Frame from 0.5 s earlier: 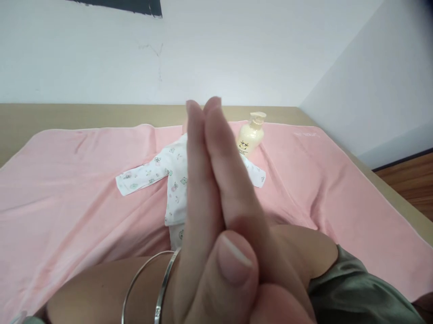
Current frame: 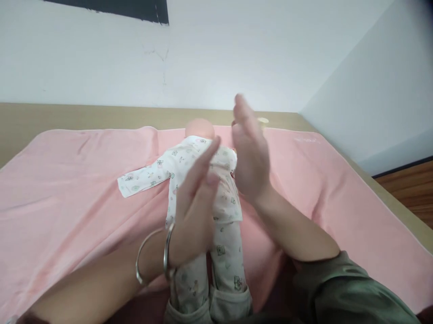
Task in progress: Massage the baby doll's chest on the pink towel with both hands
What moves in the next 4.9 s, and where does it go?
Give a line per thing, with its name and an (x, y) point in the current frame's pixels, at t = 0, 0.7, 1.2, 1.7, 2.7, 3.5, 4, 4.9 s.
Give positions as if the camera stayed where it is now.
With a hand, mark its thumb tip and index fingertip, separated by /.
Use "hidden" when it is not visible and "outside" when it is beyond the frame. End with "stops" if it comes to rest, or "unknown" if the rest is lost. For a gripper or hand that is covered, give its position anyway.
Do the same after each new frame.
left hand: (214, 170)/(220, 140) (193, 155)/(196, 150) (193, 155)/(197, 152) (194, 155)/(196, 149) (191, 151)/(191, 157) (194, 155)/(199, 153) (202, 167)/(205, 165) (203, 165)/(201, 151)
right hand: (235, 130)/(228, 99) (202, 159)/(205, 143) (202, 158)/(204, 143) (203, 155)/(205, 141) (196, 171)/(196, 151) (202, 169)/(201, 151) (208, 153)/(205, 151) (211, 151)/(209, 147)

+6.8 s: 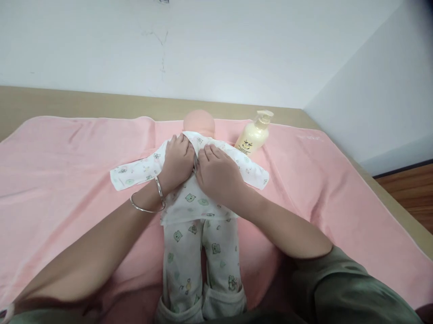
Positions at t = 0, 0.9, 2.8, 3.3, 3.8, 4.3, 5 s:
left hand: (187, 146)/(195, 152) (198, 155)/(201, 156) (190, 145)/(196, 149) (191, 146)/(195, 144) stops
right hand: (200, 163)/(199, 150) (206, 147)/(207, 137) (197, 163)/(198, 143) (202, 151)/(203, 136) (203, 152)/(203, 137) (204, 148)/(203, 141) (200, 159)/(200, 156)

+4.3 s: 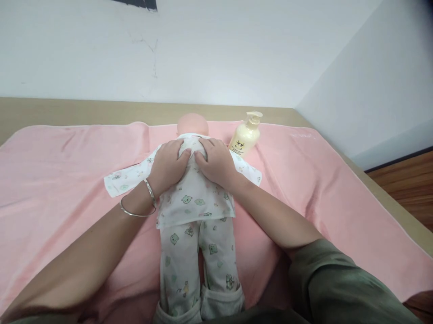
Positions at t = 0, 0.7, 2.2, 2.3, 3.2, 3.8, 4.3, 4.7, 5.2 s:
right hand: (198, 151)/(197, 144) (194, 161)/(194, 159) (194, 160)/(198, 147) (195, 153)/(200, 145) (192, 151)/(200, 141) (194, 157)/(195, 140) (195, 150)/(201, 132) (192, 159)/(188, 137) (196, 151)/(200, 144)

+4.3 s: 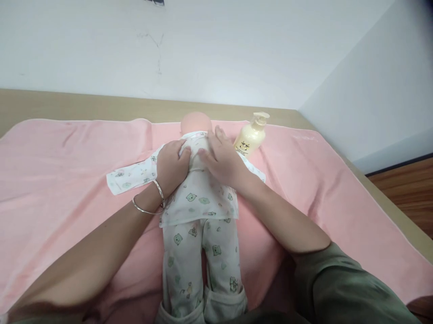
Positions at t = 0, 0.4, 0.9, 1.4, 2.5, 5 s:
right hand: (200, 149)/(206, 131) (197, 158)/(193, 136) (200, 150)/(204, 143) (200, 150)/(202, 144) (247, 103)/(239, 116) unknown

